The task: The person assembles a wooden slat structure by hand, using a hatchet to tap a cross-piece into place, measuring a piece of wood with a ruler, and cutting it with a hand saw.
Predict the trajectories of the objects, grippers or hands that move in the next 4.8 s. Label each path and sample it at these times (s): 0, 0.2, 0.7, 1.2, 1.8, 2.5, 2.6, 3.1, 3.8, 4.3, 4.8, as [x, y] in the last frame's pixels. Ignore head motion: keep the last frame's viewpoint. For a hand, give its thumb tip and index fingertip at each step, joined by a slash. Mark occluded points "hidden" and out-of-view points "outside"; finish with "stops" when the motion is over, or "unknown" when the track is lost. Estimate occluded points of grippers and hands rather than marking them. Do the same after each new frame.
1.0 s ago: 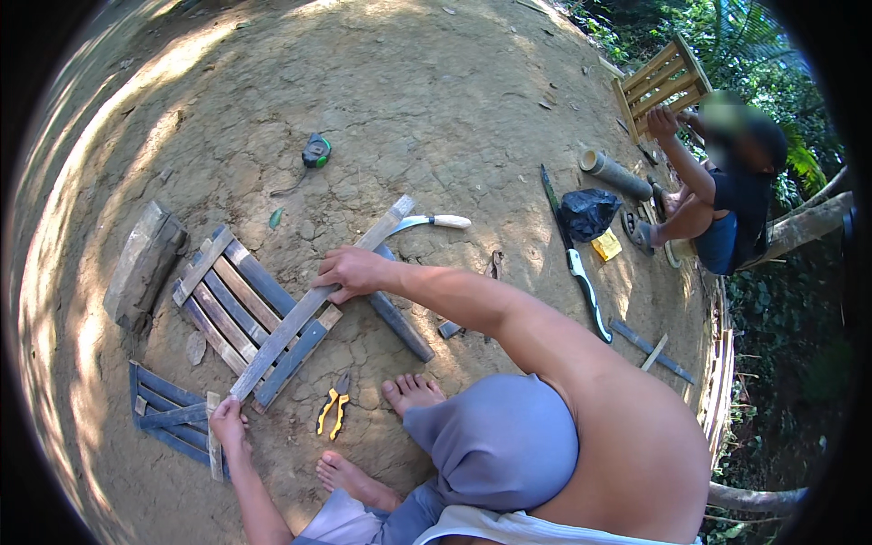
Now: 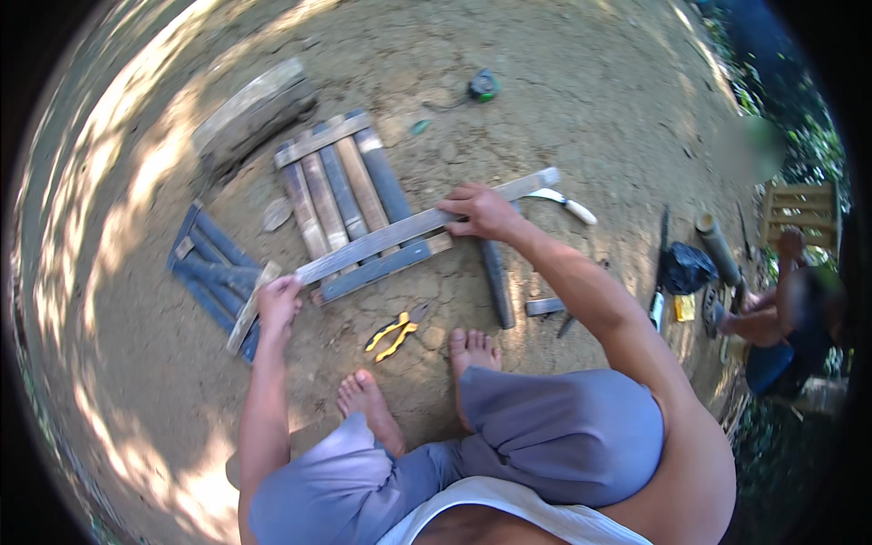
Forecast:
long flat wooden slat: [425, 222] [422, 224] [419, 224] [413, 234] [406, 239] [421, 232] [421, 231] [422, 229] [434, 223] [428, 211] [241, 105]
left hand: [297, 278]/[300, 279] [299, 279]/[303, 282] [306, 277]/[309, 277] [312, 287]/[313, 290] [309, 293]/[310, 295] [303, 293]/[304, 295] [302, 292]/[304, 294] [299, 287]/[297, 291] [436, 236]/[420, 220] [435, 227]/[412, 211] [185, 197]/[173, 200]
right hand: [453, 228]/[439, 206] [453, 227]/[439, 205] [457, 224]/[444, 202] [466, 229]/[449, 205] [464, 232]/[445, 207] [460, 230]/[441, 208] [460, 229]/[441, 207] [459, 229]/[441, 208] [449, 235]/[436, 211] [446, 226]/[430, 198] [578, 240]/[586, 219]

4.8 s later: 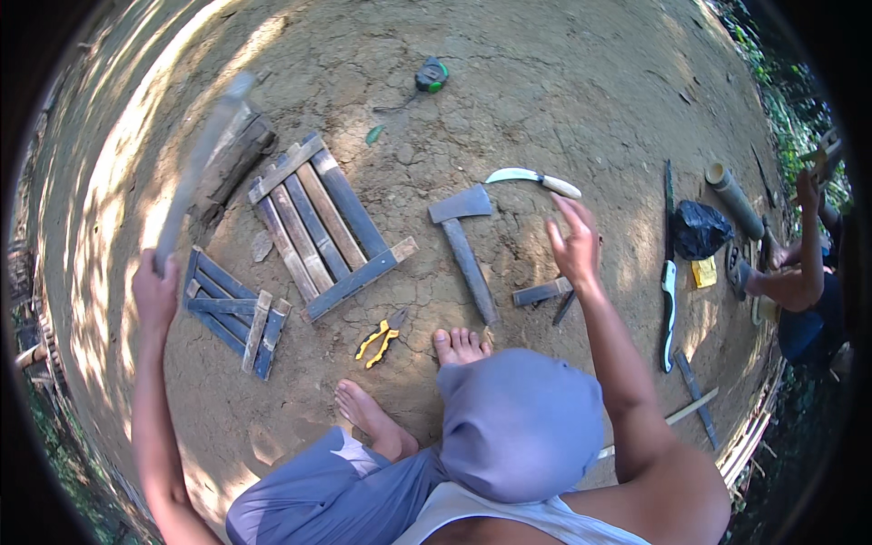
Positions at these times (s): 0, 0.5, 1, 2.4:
long flat wooden slat: [195, 166] [153, 237] [171, 193] [191, 201]
hand saw with white and black handle: [669, 263] [665, 249] [641, 176] [187, 227]
left hand: [168, 257]/[160, 261] [158, 301]/[154, 311] [175, 225]/[169, 235] [188, 202]/[192, 213]
right hand: [550, 219]/[555, 195] [658, 311]/[676, 295] [644, 254]/[646, 236] [246, 257]/[240, 221]

